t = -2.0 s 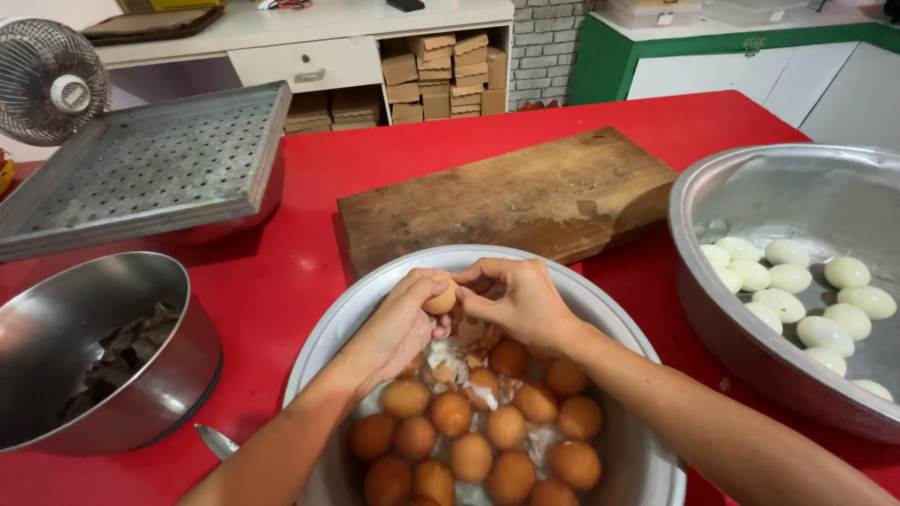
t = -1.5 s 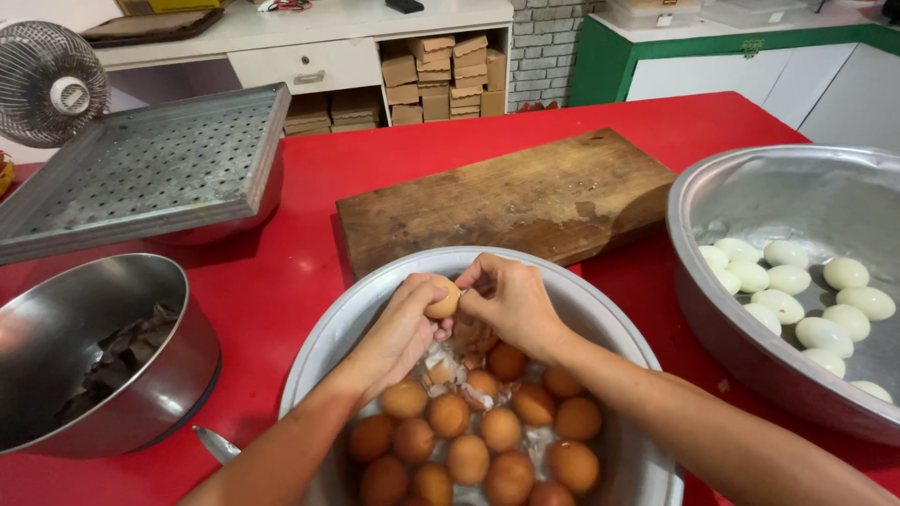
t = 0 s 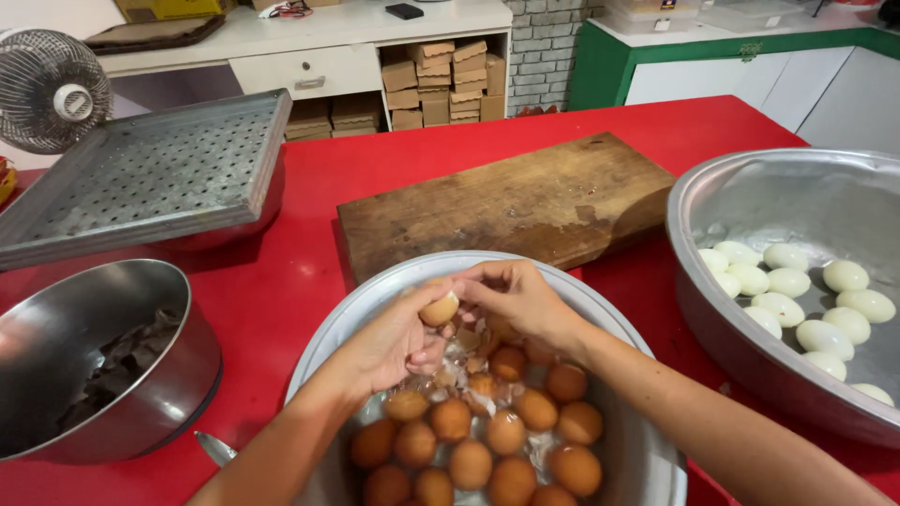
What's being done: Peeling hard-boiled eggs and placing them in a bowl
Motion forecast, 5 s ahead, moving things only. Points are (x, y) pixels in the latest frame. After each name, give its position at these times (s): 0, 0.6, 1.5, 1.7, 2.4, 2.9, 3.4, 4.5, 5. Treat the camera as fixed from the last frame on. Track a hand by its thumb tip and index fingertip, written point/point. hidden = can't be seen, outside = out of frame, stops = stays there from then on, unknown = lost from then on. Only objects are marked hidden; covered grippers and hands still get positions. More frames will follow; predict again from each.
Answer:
brown-shelled hard-boiled egg: (439, 306) (435, 300) (434, 299) (431, 301) (433, 303) (427, 310) (433, 309) (439, 335) (456, 307)
left hand: (457, 256)/(461, 319) (439, 269)/(461, 285) (426, 260)/(460, 293) (429, 258)/(451, 287) (426, 257)/(443, 292) (410, 262)/(437, 298) (418, 261)/(442, 299) (447, 341)/(429, 328) (460, 281)/(449, 311)
right hand: (450, 290)/(443, 287) (449, 296)/(444, 284) (458, 283)/(449, 281) (436, 297)/(436, 283) (460, 283)/(450, 286) (443, 312)/(444, 289) (458, 302)/(452, 293) (461, 343)/(473, 342) (450, 336)/(448, 286)

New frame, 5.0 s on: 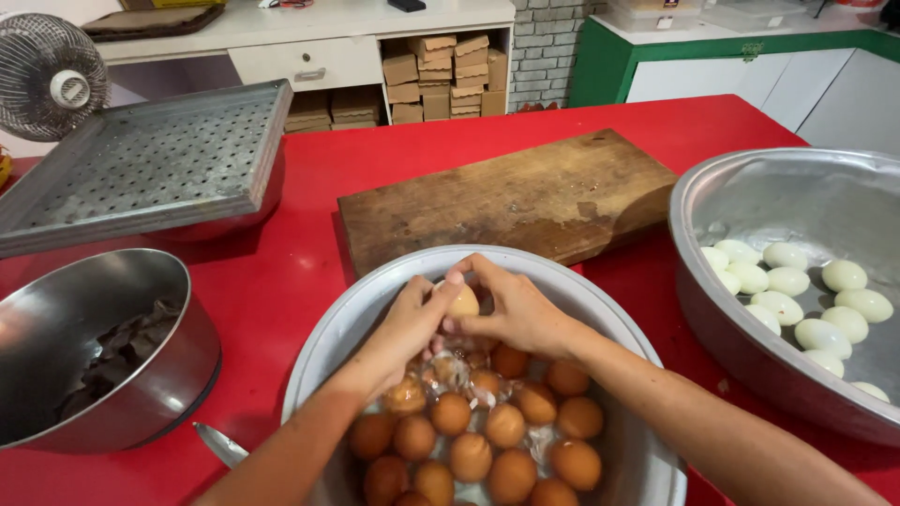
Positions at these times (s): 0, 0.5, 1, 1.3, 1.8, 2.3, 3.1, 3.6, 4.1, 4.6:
brown-shelled hard-boiled egg: (458, 301) (459, 274) (468, 265) (477, 258) (459, 271) (450, 282) (446, 281) (449, 280) stops
left hand: (462, 275)/(451, 305) (433, 268)/(423, 284) (438, 279)/(432, 291) (443, 295)/(440, 298) (478, 295)/(459, 249) (460, 305)/(460, 247) (458, 298)/(454, 263) (468, 303)/(452, 263) (466, 299)/(453, 254) (467, 302)/(462, 257)
right hand: (452, 329)/(451, 280) (463, 283)/(458, 267) (466, 284)/(467, 247) (477, 283)/(474, 239) (464, 240)/(451, 284) (459, 289)/(466, 261) (464, 274)/(465, 261) (477, 268)/(466, 259) (472, 268)/(466, 258) (472, 262)/(466, 249)

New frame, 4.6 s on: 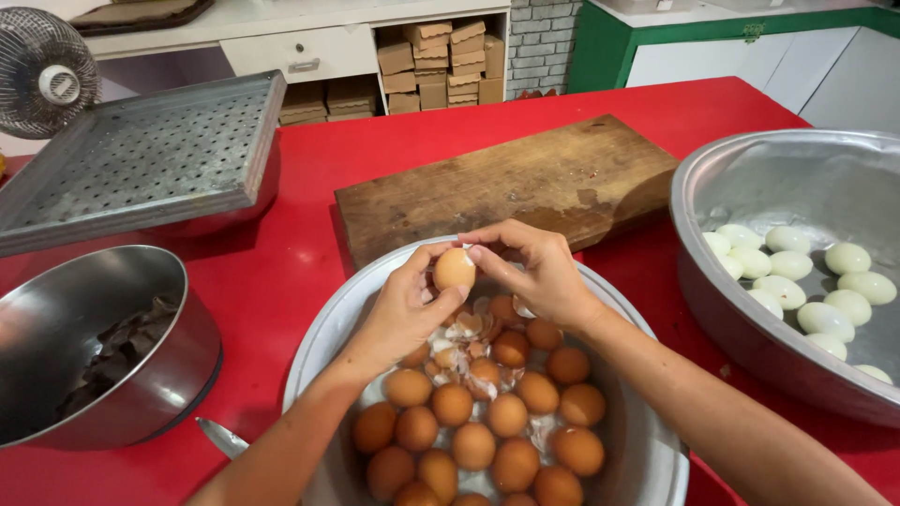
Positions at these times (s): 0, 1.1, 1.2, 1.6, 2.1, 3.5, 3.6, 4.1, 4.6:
brown-shelled hard-boiled egg: (454, 270) (437, 269) (430, 275) (442, 286) (435, 281) (435, 294) (439, 296) (435, 283) (439, 283)
left hand: (468, 292)/(462, 246) (426, 261)/(436, 259) (428, 256)/(448, 260) (451, 266)/(447, 274) (435, 260)/(451, 268) (434, 257)/(446, 287) (427, 262)/(444, 280) (418, 252)/(445, 279) (419, 248)/(439, 277)
right hand: (472, 250)/(466, 238) (487, 247)/(478, 248) (477, 238)/(465, 259) (457, 278)/(454, 268) (469, 253)/(451, 261) (448, 296)/(444, 266) (444, 290)/(442, 262) (461, 258)/(457, 263) (458, 266)/(448, 255)

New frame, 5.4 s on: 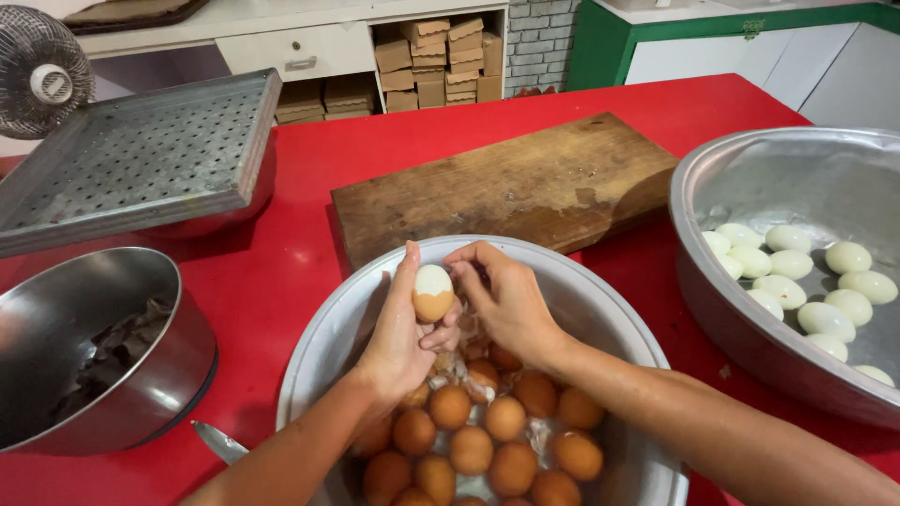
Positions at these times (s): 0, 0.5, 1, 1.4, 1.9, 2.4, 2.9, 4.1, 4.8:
brown-shelled hard-boiled egg: (432, 292) (425, 296) (440, 315) (436, 304) (432, 302) (440, 315) (430, 301) stops
left hand: (410, 235)/(449, 289) (418, 244)/(427, 284) (429, 276)/(431, 301) (419, 264)/(434, 294) (412, 257)/(435, 287) (456, 323)/(436, 310) (431, 253)/(435, 284) (423, 253)/(430, 285) (447, 252)/(443, 284)
right hand: (458, 268)/(447, 264) (431, 284)/(431, 278) (447, 293)/(446, 297) (456, 285)/(447, 289) (447, 280)/(439, 279) (466, 325)/(467, 321) (451, 283)/(443, 287) (450, 292)/(444, 276) (459, 292)/(450, 276)

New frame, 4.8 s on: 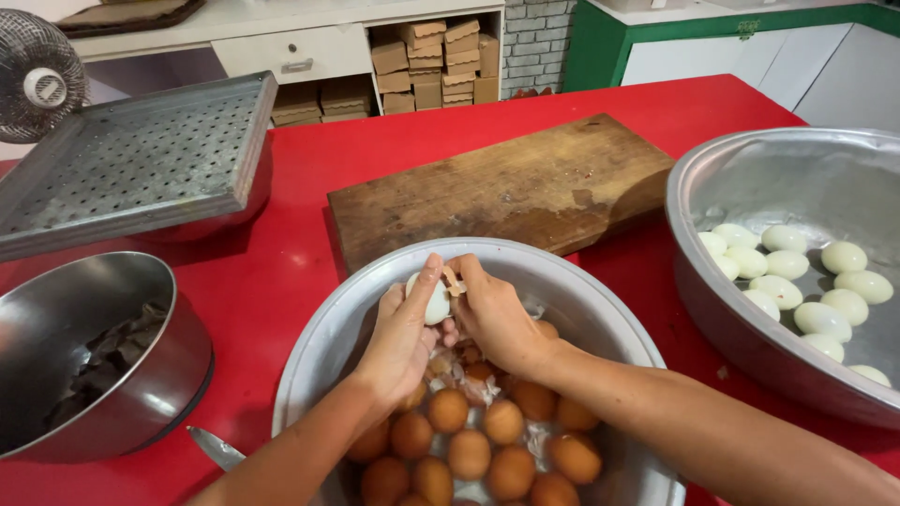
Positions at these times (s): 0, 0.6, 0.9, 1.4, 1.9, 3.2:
brown-shelled hard-boiled egg: (429, 298) (433, 329) (423, 307) (420, 291) (426, 303) (427, 321)
left hand: (443, 254)/(440, 286) (452, 319)/(440, 323) (431, 266)/(428, 290) (423, 252)/(434, 274) (411, 257)/(437, 282) (409, 281)/(424, 298)
right hand: (456, 294)/(447, 278) (458, 316)/(462, 311) (434, 321)/(438, 291) (439, 301)/(441, 289) (469, 282)/(462, 280) (427, 314)/(436, 307)

